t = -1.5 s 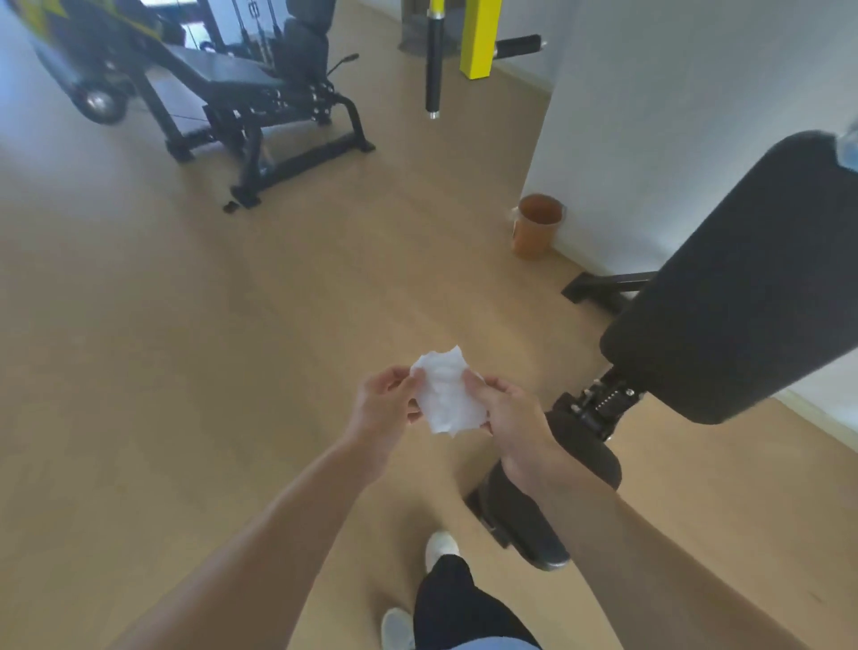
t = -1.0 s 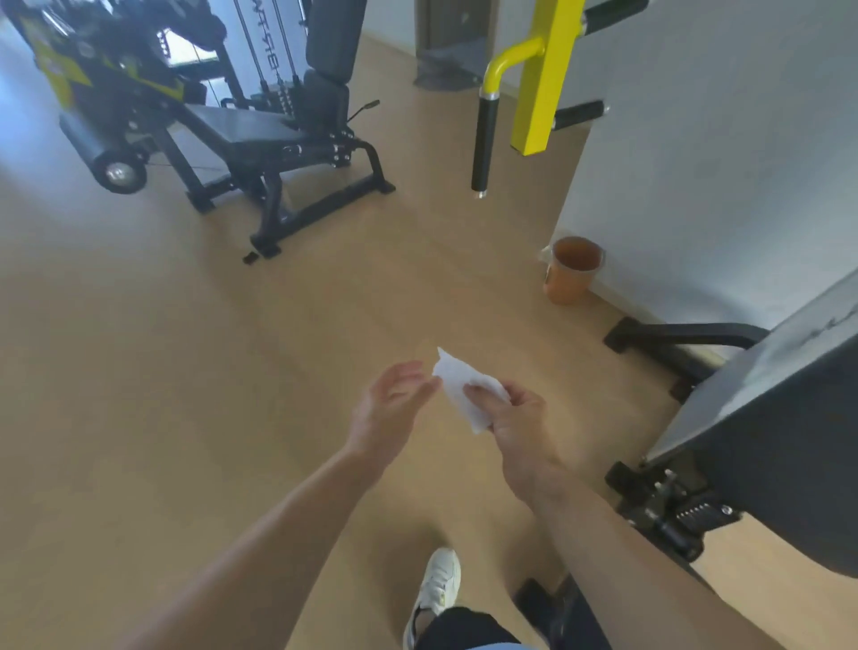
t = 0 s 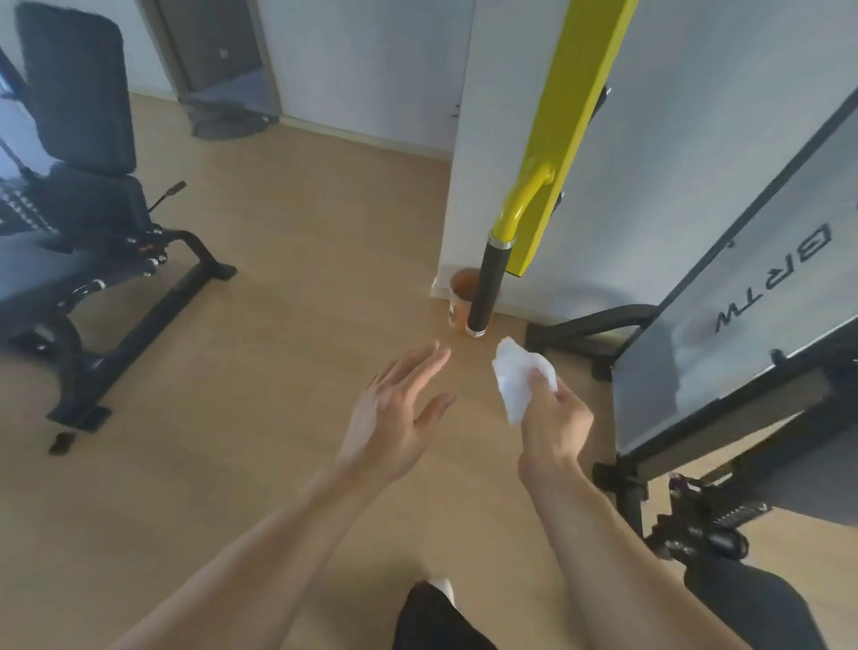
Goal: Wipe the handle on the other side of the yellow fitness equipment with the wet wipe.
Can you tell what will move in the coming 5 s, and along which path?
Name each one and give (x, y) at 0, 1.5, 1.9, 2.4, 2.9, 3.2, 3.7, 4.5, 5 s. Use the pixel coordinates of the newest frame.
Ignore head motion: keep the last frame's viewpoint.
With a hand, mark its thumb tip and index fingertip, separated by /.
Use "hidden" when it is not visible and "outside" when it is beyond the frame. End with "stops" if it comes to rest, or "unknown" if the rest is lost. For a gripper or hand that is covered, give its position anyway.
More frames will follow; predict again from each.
white wet wipe: (519, 377) (484, 255) (471, 283) (475, 265) (496, 257) (478, 292) (491, 272) (493, 282) (480, 337)
left hand: (448, 392)/(443, 348) (507, 225)/(529, 197) (508, 206)/(523, 194) (509, 211)/(530, 194) (513, 213)/(535, 198) (515, 212)/(536, 194) (519, 217)/(540, 199) (520, 214)/(543, 198) (501, 214)/(537, 190)
right hand: (537, 378)/(520, 385) (469, 242)/(492, 227) (465, 278)/(472, 296) (479, 260)/(486, 267) (492, 254)/(491, 249) (476, 291)/(479, 295) (487, 260)/(496, 262) (486, 267)/(496, 274) (471, 331)/(478, 339)

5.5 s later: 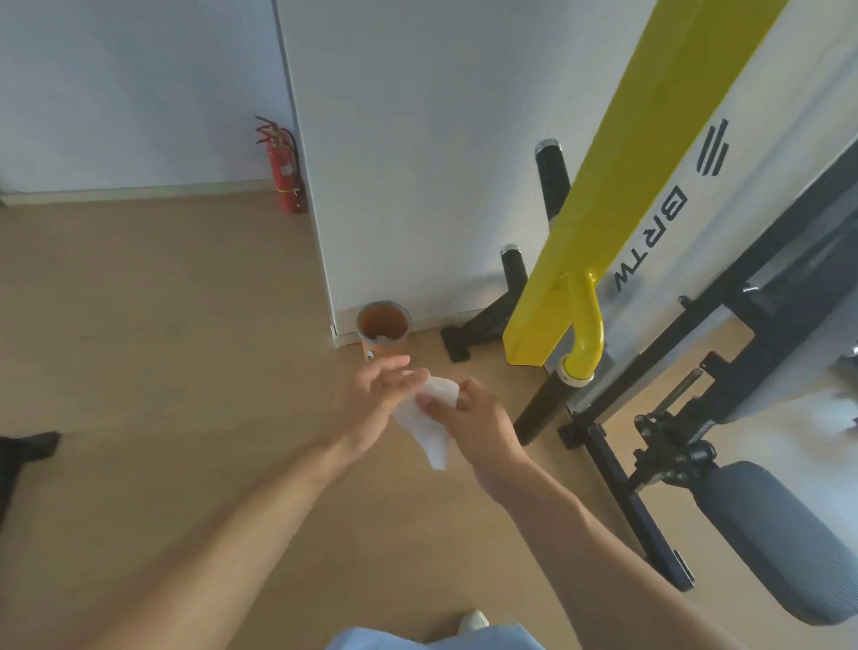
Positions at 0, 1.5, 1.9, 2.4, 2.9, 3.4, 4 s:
white wet wipe: (428, 421) (538, 241) (521, 244) (526, 299) (536, 307) (525, 290) hidden
left hand: (430, 368)/(416, 355) (520, 233)/(526, 243) (524, 244)/(533, 248) (527, 249)/(533, 254) stops
right hand: (420, 394)/(431, 393) (553, 240)/(557, 239) (494, 242)/(511, 257) (530, 298)/(547, 305) (538, 309)/(559, 319) (532, 288)/(545, 298) (526, 262)/(536, 267)

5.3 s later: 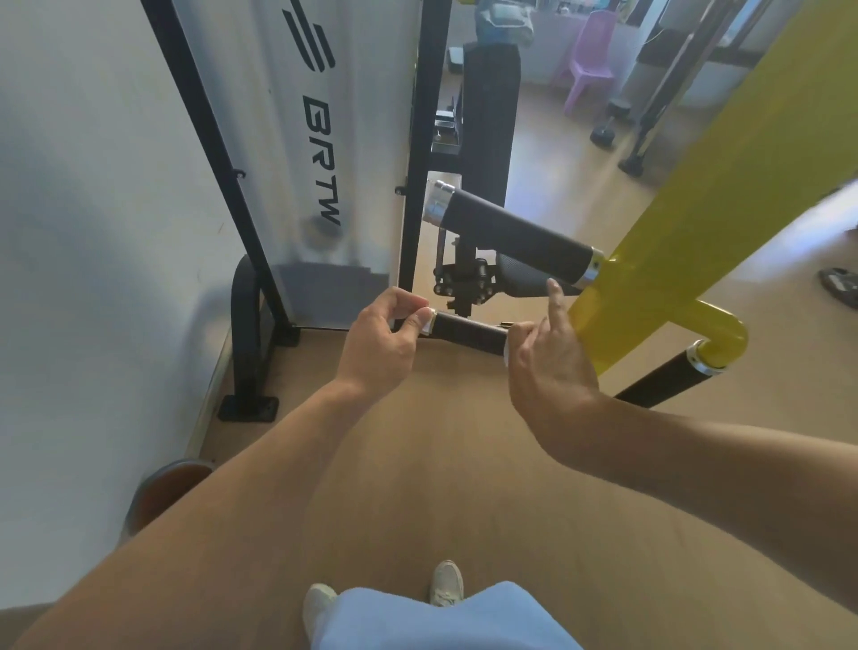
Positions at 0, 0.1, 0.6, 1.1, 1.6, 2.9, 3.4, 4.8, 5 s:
white wet wipe: (508, 348) (501, 342) (440, 287) (443, 228) (482, 243) (444, 216) (448, 223) (509, 269) (462, 238)
left hand: (426, 308)/(426, 310) (429, 308)/(429, 310) (410, 307)/(413, 301) (378, 213)/(389, 210) (432, 187)/(455, 164) (421, 185)/(437, 167) (421, 188)/(433, 168) (437, 187)/(447, 163) (428, 189)/(445, 164)
right hand: (539, 372)/(534, 340) (538, 370)/(534, 335) (454, 264)/(456, 255) (445, 199)/(453, 204) (492, 236)/(505, 223) (455, 244)/(468, 206) (462, 238)/(480, 204) (516, 286)/(498, 161) (479, 249)/(450, 166)

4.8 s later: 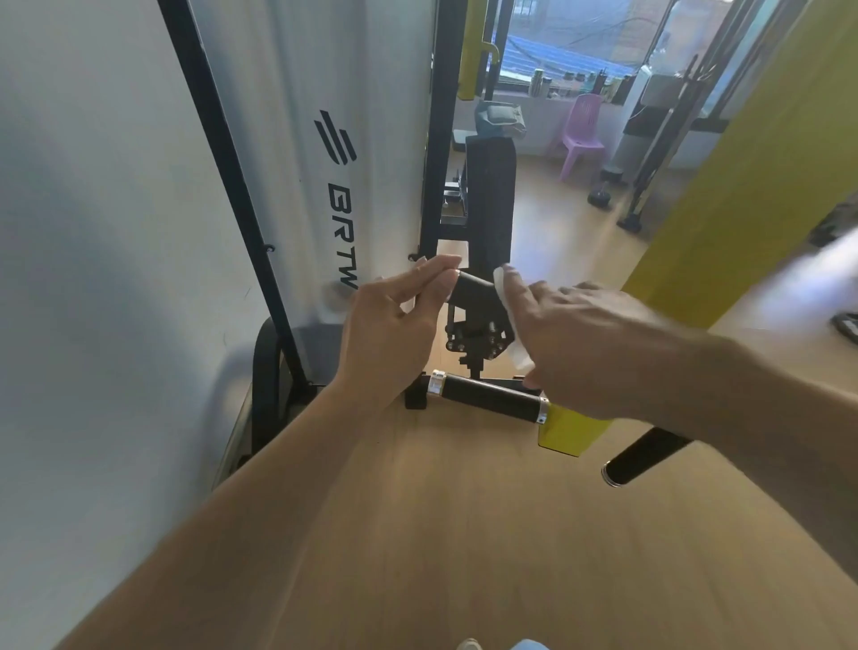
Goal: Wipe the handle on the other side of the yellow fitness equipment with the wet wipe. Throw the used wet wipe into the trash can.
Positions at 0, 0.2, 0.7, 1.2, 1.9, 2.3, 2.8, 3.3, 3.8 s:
white wet wipe: (513, 335) (472, 310) (461, 299) (453, 289) (502, 309) (461, 283) (528, 392) (321, 552) (183, 597)
left hand: (449, 271)/(457, 250) (441, 272)/(455, 252) (437, 267)/(446, 250) (442, 269)/(453, 251) (446, 263)/(447, 246) (449, 267)/(454, 251) (438, 298)/(433, 267) (258, 533)/(257, 525) (114, 619)/(126, 615)
right hand: (520, 349)/(498, 248) (486, 319)/(459, 251) (454, 301)/(484, 292) (452, 295)/(470, 277) (502, 305)/(514, 298) (451, 300)/(474, 276) (536, 392)/(532, 388) (312, 540)/(319, 547) (191, 597)/(198, 590)

